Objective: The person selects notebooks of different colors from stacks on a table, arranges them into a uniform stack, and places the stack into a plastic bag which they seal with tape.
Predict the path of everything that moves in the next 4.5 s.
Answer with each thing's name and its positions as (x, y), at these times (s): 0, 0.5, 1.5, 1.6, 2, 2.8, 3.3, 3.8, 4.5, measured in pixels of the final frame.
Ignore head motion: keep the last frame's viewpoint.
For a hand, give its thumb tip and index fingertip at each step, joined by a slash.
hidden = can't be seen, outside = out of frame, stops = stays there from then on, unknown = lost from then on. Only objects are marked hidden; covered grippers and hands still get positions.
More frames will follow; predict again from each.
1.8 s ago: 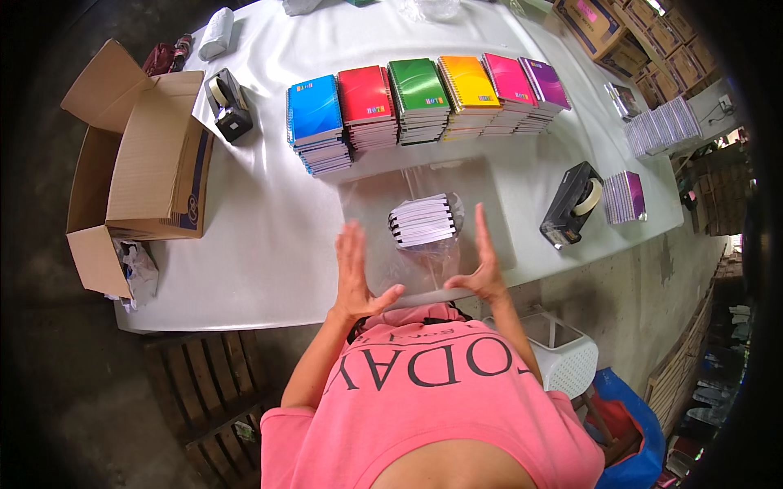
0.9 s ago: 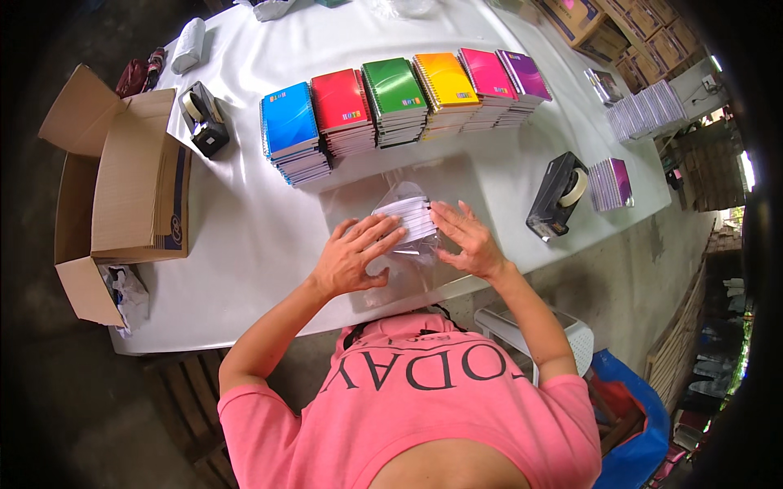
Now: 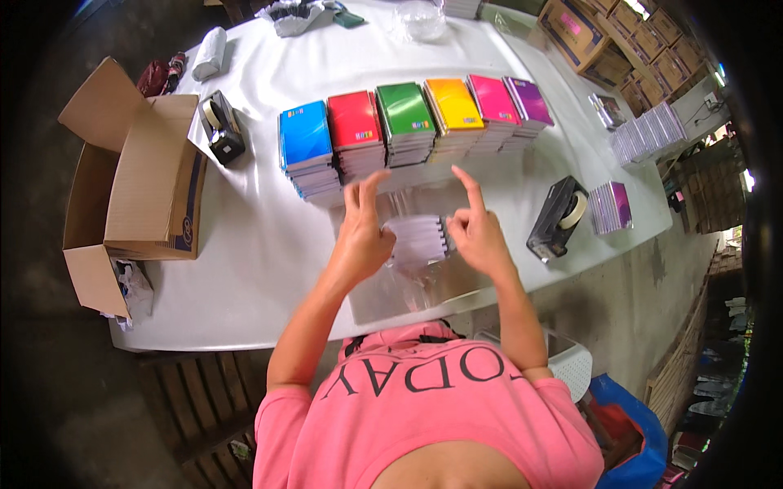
left hand: (375, 232)/(383, 175) (378, 230)/(379, 169) (378, 281)/(405, 247) (374, 282)/(407, 247) (376, 288)/(417, 259) (397, 193)/(407, 163) (385, 187)/(387, 154) (391, 297)/(412, 238) (377, 288)/(417, 242)
right hand: (454, 223)/(459, 170) (452, 222)/(472, 164) (443, 268)/(429, 232) (433, 272)/(425, 234) (441, 270)/(423, 244) (439, 262)/(413, 246) (436, 263)/(413, 247) (563, 241)/(571, 233) (554, 256)/(552, 256)

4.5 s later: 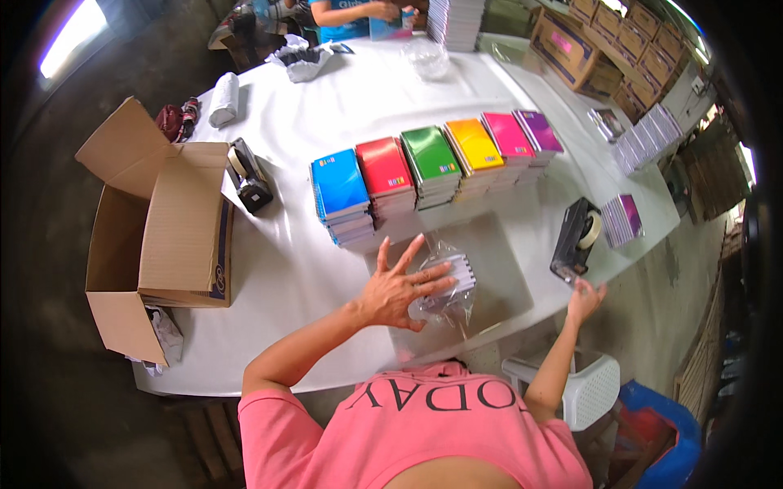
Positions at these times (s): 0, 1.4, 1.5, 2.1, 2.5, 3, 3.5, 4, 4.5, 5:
left hand: (418, 328)/(454, 282) (448, 299)/(450, 273) (449, 297)/(453, 274) (459, 306)/(449, 274) (452, 292)/(447, 276) (444, 263)/(420, 234) (438, 221)/(434, 216) (440, 264)/(441, 259) (441, 297)/(441, 250) (437, 299)/(449, 284)
right hand: (574, 277)/(572, 278) (452, 302)/(450, 290) (451, 302)/(449, 290) (457, 297)/(458, 272) (462, 288)/(459, 276) (451, 273)/(450, 240) (449, 264)/(447, 256) (452, 268)/(453, 258) (465, 299)/(455, 298) (583, 250)/(574, 257)

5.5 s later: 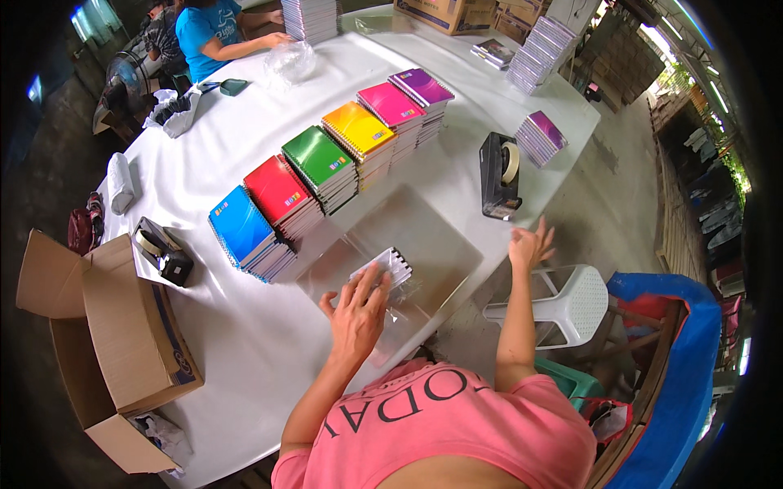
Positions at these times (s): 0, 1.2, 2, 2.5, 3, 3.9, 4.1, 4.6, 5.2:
plastic-wrapped notebook bundle: (383, 274) (402, 270) (377, 286) (375, 282) (380, 285) (377, 282) stops
left hand: (380, 299)/(386, 276) (404, 282)/(370, 229) (369, 323)/(335, 309) (376, 329)/(360, 298) (370, 324)/(380, 282) (369, 324)/(379, 280) (371, 329)/(392, 275) (366, 339)/(397, 281) (376, 337)/(398, 288)
right hand: (520, 229)/(528, 231) (381, 328)/(374, 317) (426, 280)/(417, 248) (412, 303)/(388, 284) (419, 291)/(387, 283) (507, 191)/(507, 198) (522, 189)/(518, 189) (417, 255)/(394, 209) (426, 275)/(388, 237)

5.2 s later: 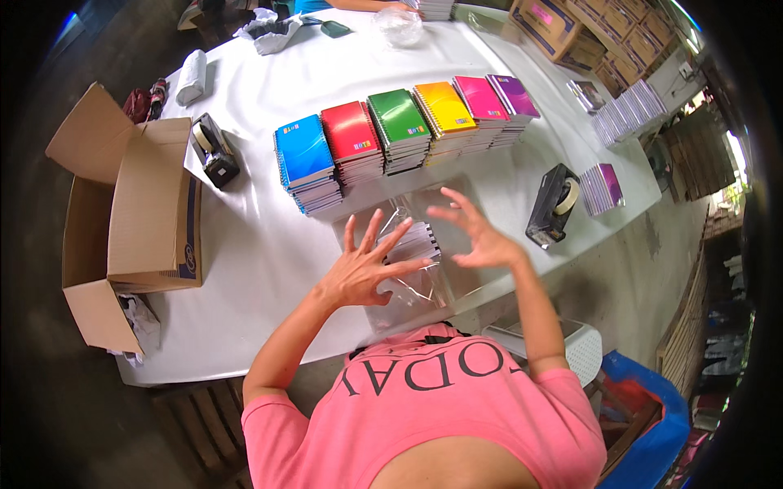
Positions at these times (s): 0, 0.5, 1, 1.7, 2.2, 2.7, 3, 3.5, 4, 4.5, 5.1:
left hand: (383, 301)/(424, 263) (424, 265)/(413, 251) (421, 271)/(401, 247) (416, 257)/(355, 201) (415, 250)/(356, 191) (409, 236)/(396, 232) (405, 243)/(404, 237) (412, 275)/(392, 215) (404, 275)/(412, 258) (403, 276)/(411, 259) (406, 277)/(411, 251)
right hand: (452, 261)/(433, 211) (432, 254)/(436, 186) (432, 266)/(428, 196) (419, 240)/(410, 195) (406, 215)/(394, 205) (411, 242)/(408, 232) (413, 240)/(411, 231) (421, 251)/(419, 247) (569, 221)/(566, 227) (553, 251)/(553, 242) (430, 251)/(417, 272)

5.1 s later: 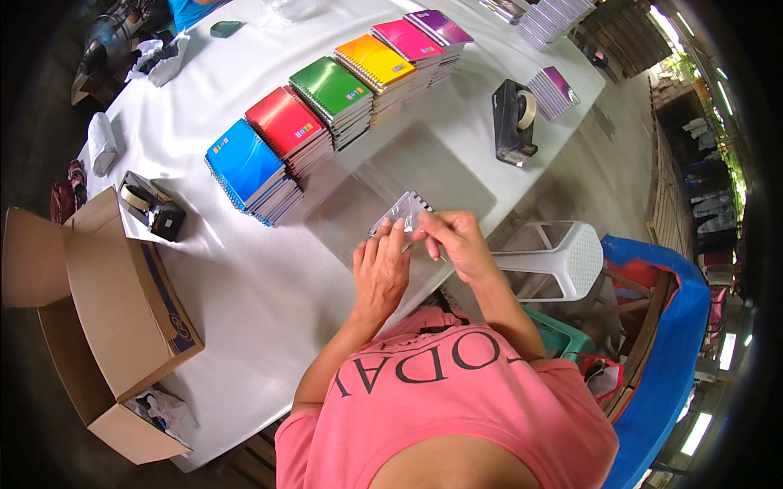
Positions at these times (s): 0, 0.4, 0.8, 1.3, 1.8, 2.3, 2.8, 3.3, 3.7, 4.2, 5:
plastic-wrapped notebook bundle: (403, 218) (405, 224) (446, 193) (576, 91) (568, 78) stops
pair of blue spiral notebooks: (243, 160) (243, 160) (243, 160) (243, 160) (243, 160) (243, 160) (251, 155) (248, 243) (272, 216) (295, 202) (279, 191)
pair of red spiral notebooks: (284, 121) (284, 121) (284, 121) (284, 121) (284, 121) (284, 121) (284, 121) (284, 121) (288, 115) (325, 213) (326, 235)
left hand: (404, 249)/(400, 221) (402, 256)/(396, 220) (455, 247)/(502, 237) (464, 185)/(462, 143) (419, 220)/(393, 195) (337, 280)/(297, 280) (277, 278)/(248, 261) (234, 244)/(236, 220) (250, 220)/(258, 200) (280, 212)/(320, 193) (311, 234)/(312, 213)
right hand: (422, 215)/(415, 241) (408, 236)/(424, 259) (499, 188)/(468, 176) (593, 94)/(580, 78) (577, 74)/(581, 66) (296, 192)/(245, 154) (271, 178)/(247, 173) (303, 234)/(233, 180) (321, 119)/(300, 112) (340, 182)/(322, 195) (362, 106)/(311, 94)

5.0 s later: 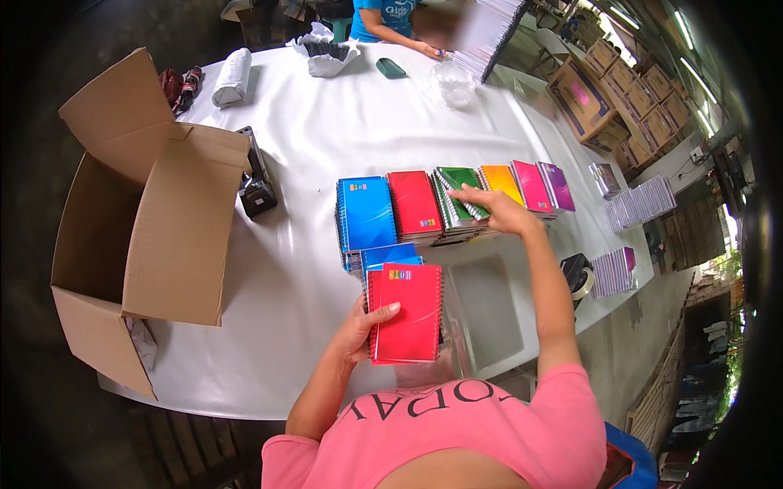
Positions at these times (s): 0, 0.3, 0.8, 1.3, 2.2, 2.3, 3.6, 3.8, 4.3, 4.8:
pair of blue spiral notebooks: (390, 256) (379, 237) (473, 290) (431, 254) (473, 268) (476, 272) (455, 243) hidden hidden hidden
pair of red spiral notebooks: (406, 313) (418, 285) (454, 300) (414, 283) (468, 285) (471, 288) hidden hidden hidden hidden
pair of green spiral notebooks: (461, 192) (489, 174) (456, 354) (456, 305) (480, 310) (483, 311) (457, 265) hidden hidden hidden
pair of yellow spiral notebooks: (500, 182) (500, 182) (500, 182) (499, 193) (544, 335) (545, 335) (494, 282) (506, 257) (502, 302) (467, 385)
pink spiral notebook: (531, 186) (531, 186) (531, 186) (531, 186) (531, 186) (531, 186) (544, 200) (484, 280) (472, 286) hidden
purple spiral notebook: (558, 186) (558, 186) (558, 186) (558, 186) (558, 186) (558, 186) (558, 186) (558, 186) (571, 201) (479, 336)
left hand: (398, 305)/(399, 287) (404, 272)/(401, 258) (440, 349)/(455, 327) (448, 307)/(443, 289) (476, 303)/(485, 297) (482, 307)/(488, 299) (475, 274)/(474, 266) (468, 280)/(471, 266) (459, 290)/(461, 277) (444, 329)/(450, 319)
right hand: (475, 224)/(448, 192) (494, 196)/(496, 174) (486, 273)/(466, 248) (510, 214)/(500, 191) (555, 313)/(546, 320) (551, 315)/(544, 322) (545, 228)/(546, 202) (504, 317)/(497, 270) (571, 234)/(571, 218) (487, 351)/(490, 346)

